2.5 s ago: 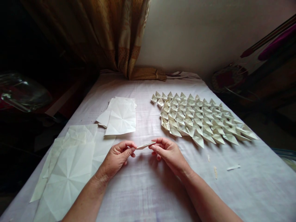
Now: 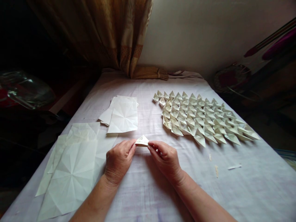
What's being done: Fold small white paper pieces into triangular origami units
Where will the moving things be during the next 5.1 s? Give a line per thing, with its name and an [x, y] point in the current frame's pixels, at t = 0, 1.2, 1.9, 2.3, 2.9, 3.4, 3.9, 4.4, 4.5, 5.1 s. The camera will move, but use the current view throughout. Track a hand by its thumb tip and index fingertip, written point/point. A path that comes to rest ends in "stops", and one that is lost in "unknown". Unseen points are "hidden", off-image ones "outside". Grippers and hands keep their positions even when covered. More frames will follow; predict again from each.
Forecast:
small folded white paper: [142, 142] [144, 141] [140, 143] [140, 143] [139, 142] [143, 146] [146, 151] stops
left hand: [133, 145]/[136, 141] [136, 146]/[139, 141] [137, 145]/[140, 142] [138, 146]/[143, 144] [142, 144]/[142, 145] [141, 143]/[143, 147] [147, 149]/[146, 149] [147, 151]/[146, 152] stops
right hand: [150, 146]/[147, 145] [153, 144]/[151, 142] [150, 150]/[143, 148] [148, 150]/[142, 149] [147, 152]/[139, 149] [149, 151]/[147, 141] [149, 149]/[145, 147] [149, 148]/[149, 152] [149, 148]/[147, 152] [149, 147]/[148, 155]

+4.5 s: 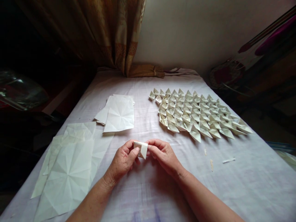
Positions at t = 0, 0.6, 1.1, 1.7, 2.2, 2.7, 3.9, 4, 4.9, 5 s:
left hand: [142, 148]/[142, 149] [142, 149]/[143, 151] [143, 147]/[144, 153] [140, 145]/[139, 155] [139, 147]/[136, 139] [140, 153]/[148, 148] [145, 167]/[149, 152] [145, 167]/[149, 152] [141, 165]/[148, 151] [141, 165]/[148, 151]
right hand: [145, 146]/[143, 150] [145, 145]/[144, 152] [142, 149]/[142, 150] [143, 146]/[145, 153] [148, 142]/[147, 145] [149, 140]/[149, 143] [150, 144]/[142, 139] [150, 145]/[142, 139] [153, 150]/[147, 143] [151, 150]/[146, 141]

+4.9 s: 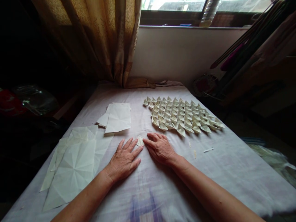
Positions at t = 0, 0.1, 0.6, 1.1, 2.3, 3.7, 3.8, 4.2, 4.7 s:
left hand: [138, 159]/[143, 147] [138, 159]/[143, 147] [139, 159]/[143, 147] [138, 160]/[144, 147] [138, 158]/[142, 145] [136, 145]/[136, 147] [136, 144]/[135, 147] [136, 143]/[135, 146] [135, 143]/[136, 142]
right hand: [148, 145]/[143, 140] [146, 145]/[141, 139] [143, 143]/[139, 136] [143, 142]/[138, 137] [149, 148]/[146, 140] [145, 142]/[145, 144] [145, 142]/[145, 144] [144, 140]/[146, 143] [144, 140]/[145, 142]

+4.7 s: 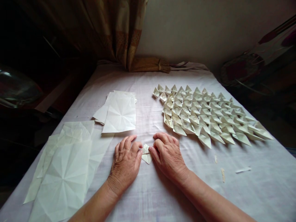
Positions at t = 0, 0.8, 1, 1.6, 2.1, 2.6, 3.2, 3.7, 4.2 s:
small folded white paper: [146, 154] [147, 154] [148, 153] [149, 155] [156, 146] [150, 158] [149, 157] [148, 156] [148, 154]
left hand: [140, 150]/[141, 148] [141, 150]/[146, 146] [140, 148]/[145, 146] [146, 150]/[148, 149] [153, 148]/[152, 148] [145, 161]/[146, 163] [142, 158]/[142, 161] [142, 157]/[141, 159] [143, 155]/[142, 155]
right hand: [151, 146]/[153, 149] [152, 149]/[154, 148] [154, 148]/[156, 148] [158, 148]/[156, 148] [155, 153]/[155, 143] [153, 156]/[155, 161] [155, 156]/[158, 161] [154, 156]/[157, 158] [150, 157]/[153, 152]

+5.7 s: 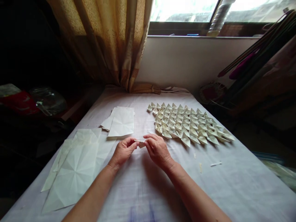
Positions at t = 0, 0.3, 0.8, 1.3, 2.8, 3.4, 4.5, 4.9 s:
left hand: [140, 143]/[139, 144] [139, 142]/[138, 148] [136, 138]/[136, 147] [137, 139]/[137, 149] [139, 144]/[141, 142] [138, 147]/[141, 140] stops
right hand: [146, 142]/[144, 145] [138, 146]/[141, 151] [141, 143]/[141, 151] [142, 142]/[142, 152] [141, 146]/[140, 147] [143, 146]/[139, 142] [142, 147]/[141, 147] [142, 146]/[139, 147]

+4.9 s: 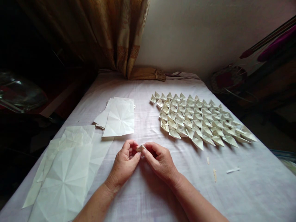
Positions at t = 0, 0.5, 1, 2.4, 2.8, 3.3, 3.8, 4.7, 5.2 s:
left hand: [141, 153]/[137, 147] [145, 153]/[144, 149] [145, 155]/[144, 154] [143, 155]/[142, 159] [143, 155]/[143, 158] [142, 150]/[140, 155] [144, 154]/[138, 159] [144, 153]/[140, 160] [144, 156]/[139, 163]
right hand: [144, 151]/[141, 151] [146, 147]/[147, 151] [144, 151]/[143, 153] [143, 152]/[145, 157] [144, 151]/[146, 156] [145, 146]/[145, 156] [142, 152]/[146, 164] stops

